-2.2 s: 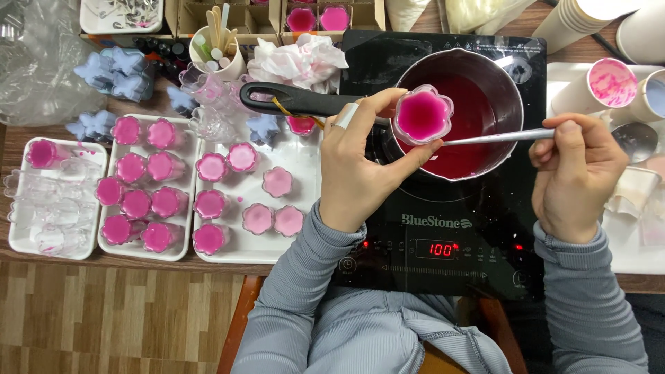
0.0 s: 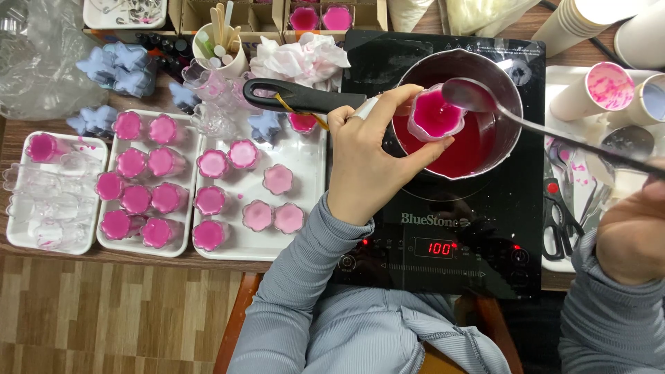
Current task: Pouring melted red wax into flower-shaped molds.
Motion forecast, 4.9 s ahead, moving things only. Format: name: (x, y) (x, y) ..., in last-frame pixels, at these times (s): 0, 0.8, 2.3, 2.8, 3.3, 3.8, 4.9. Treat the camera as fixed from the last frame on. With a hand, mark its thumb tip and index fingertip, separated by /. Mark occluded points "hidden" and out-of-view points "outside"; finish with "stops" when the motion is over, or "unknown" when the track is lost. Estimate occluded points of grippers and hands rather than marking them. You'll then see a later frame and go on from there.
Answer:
long metal spoon: (551, 132) (503, 131) (550, 101) (546, 105) (542, 109) (538, 113) (556, 90)
right hand: outside/(651, 187) (578, 121)/(561, 124) outside/(639, 127) unknown

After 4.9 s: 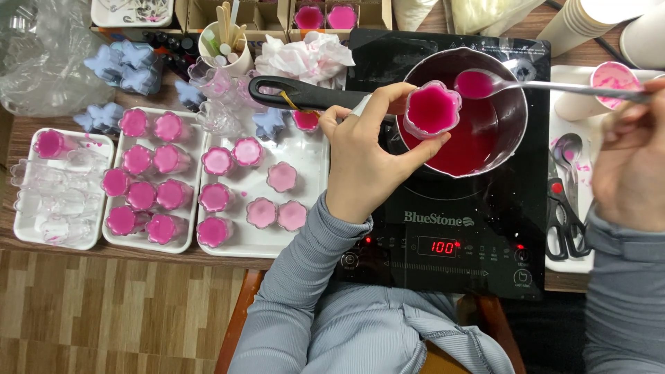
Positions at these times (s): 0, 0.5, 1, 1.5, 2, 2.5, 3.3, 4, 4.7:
flower-shaped mold with pink wax: (431, 110) (437, 113) (435, 114) (429, 121) (414, 134) (378, 147) (321, 166) (287, 174) (290, 167)
long metal spoon: (556, 88) (555, 90) (558, 88) (535, 109) (499, 110) (486, 98) stops
left hand: (445, 140)/(414, 92) (453, 143)/(425, 96) (449, 144)/(421, 97) (443, 152)/(413, 102) (427, 165)/(397, 115) (394, 175)/(360, 129) (337, 190)/(305, 147) (299, 191)/(273, 156) (302, 192)/(273, 149)
right hand: (659, 109)/(638, 116) outside/(640, 130) outside/(633, 149) (636, 116)/(611, 121) (568, 104)/(562, 101) (574, 128)/(589, 108) (318, 197)/(315, 121) (279, 196)/(275, 137) (280, 185)/(287, 144)

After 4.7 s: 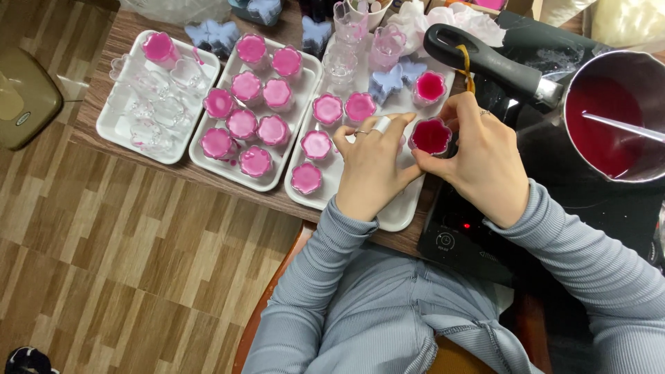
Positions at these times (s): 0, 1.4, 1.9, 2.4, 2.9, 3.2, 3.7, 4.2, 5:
flower-shaped mold with pink wax: (429, 137) (414, 107) (403, 107) (396, 112) stops
flower-shaped mold with pink wax: (393, 145) (393, 145) (373, 146) (372, 147) (371, 147) (370, 147) (370, 146) (408, 155) (602, 199)
left hand: (422, 167)/(413, 115) (397, 153)/(382, 127) (382, 162)/(359, 109) (381, 162)/(360, 111) (380, 163)/(358, 112) (379, 162)/(356, 112) (378, 160)/(355, 109) (418, 171)/(399, 112) (634, 241)/(651, 158)
right hand: (416, 152)/(448, 112) (399, 119)/(428, 85) (387, 120)/(414, 88) (383, 127)/(404, 95) (383, 130)/(405, 97) (382, 130)/(405, 97) (385, 136)/(403, 94) (425, 179)/(421, 129) (592, 229)/(618, 174)

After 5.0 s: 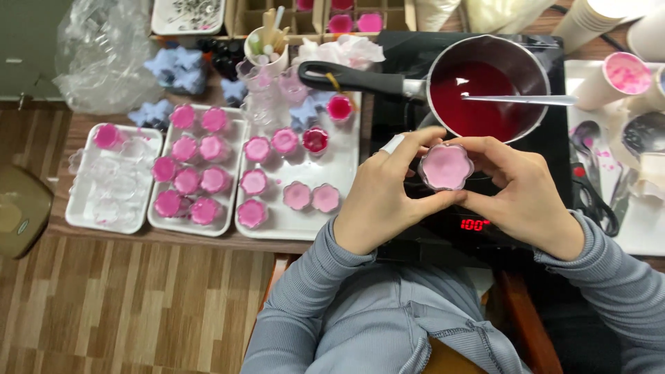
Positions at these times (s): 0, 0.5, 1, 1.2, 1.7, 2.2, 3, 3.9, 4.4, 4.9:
flower-shaped mold with pink wax: (446, 167) (427, 154) (433, 152) (435, 151) stops
long metal spoon: (514, 99) (514, 99) (501, 107) (506, 113) (490, 119) (501, 114) (511, 162) (521, 116) (496, 124) (495, 111)
left hand: (461, 197)/(441, 128) (444, 178)/(424, 133) (447, 175)/(428, 131) (448, 174)/(422, 131) (445, 168)/(424, 127) (444, 166)/(425, 122) (444, 162)/(408, 115) (445, 167)/(411, 121) stops
right hand: (451, 194)/(451, 144) (554, 115)/(563, 104) (553, 99)/(554, 99) (564, 107)/(564, 105) (562, 120)/(561, 120) (586, 119)/(585, 122) (615, 173)/(614, 171) (614, 132)/(615, 128) (561, 111)/(564, 114) (578, 115)/(579, 117)

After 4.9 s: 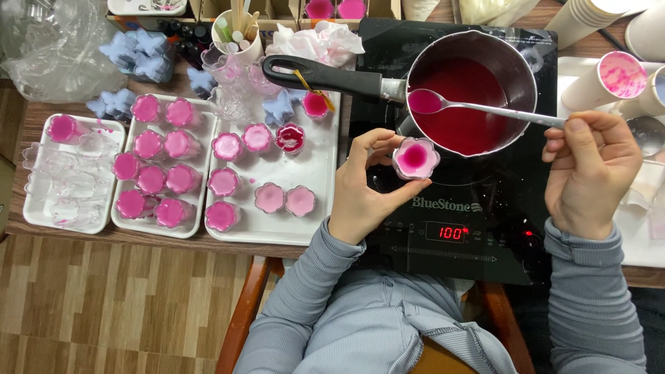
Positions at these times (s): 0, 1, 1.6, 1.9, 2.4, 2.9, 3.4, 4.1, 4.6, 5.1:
long metal spoon: (488, 110) (499, 160) (519, 174) (501, 145) (503, 115) (486, 121) (490, 108) (505, 140) (511, 160) (512, 166)
right hand: (576, 124)/(576, 127) (597, 170)/(601, 173) (629, 203)/(628, 199) (603, 159)/(605, 160) (593, 128)/(595, 130) (559, 125)/(562, 129) (579, 124)/(581, 127) (607, 150)/(611, 153) (619, 184)/(617, 180) (617, 188)/(617, 185)

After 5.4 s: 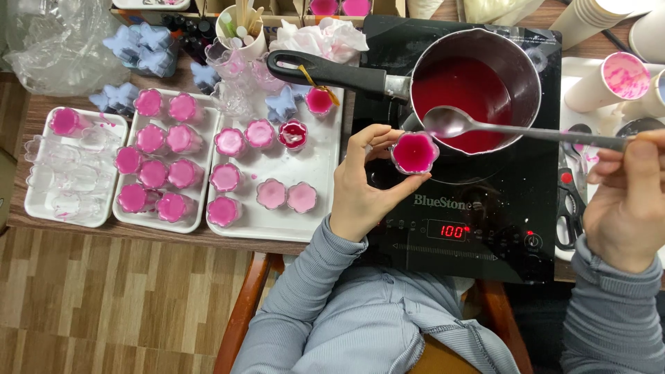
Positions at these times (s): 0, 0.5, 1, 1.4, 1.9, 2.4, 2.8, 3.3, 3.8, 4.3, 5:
flower-shaped mold with pink wax: (415, 153) (414, 154) (414, 155) (416, 154) (417, 153) (416, 153) (415, 154) (415, 154) (414, 152) (408, 153) (385, 164)
long metal spoon: (525, 132) (522, 108) (490, 125) (487, 109) (507, 105) (501, 147) (506, 153) (516, 135) (525, 109) (508, 120) (490, 119)
left hand: (425, 176)/(387, 126) (426, 176)/(388, 126) (427, 177)/(389, 127) (428, 177)/(390, 128) (428, 177)/(391, 126) (429, 174)/(391, 123) (428, 176)/(389, 124) (428, 175)/(389, 125) (427, 175)/(387, 126) (420, 177)/(380, 127) (399, 185)/(353, 137)
right hand: (641, 161)/(627, 160) (615, 133)/(615, 127) (558, 117)/(561, 119) (568, 120)/(570, 123) (602, 121)/(605, 125) (602, 150)/(606, 155) (618, 167)/(614, 165) (629, 147)/(627, 148) (623, 134)/(621, 130) (564, 129)/(573, 126) (533, 162)/(563, 141)

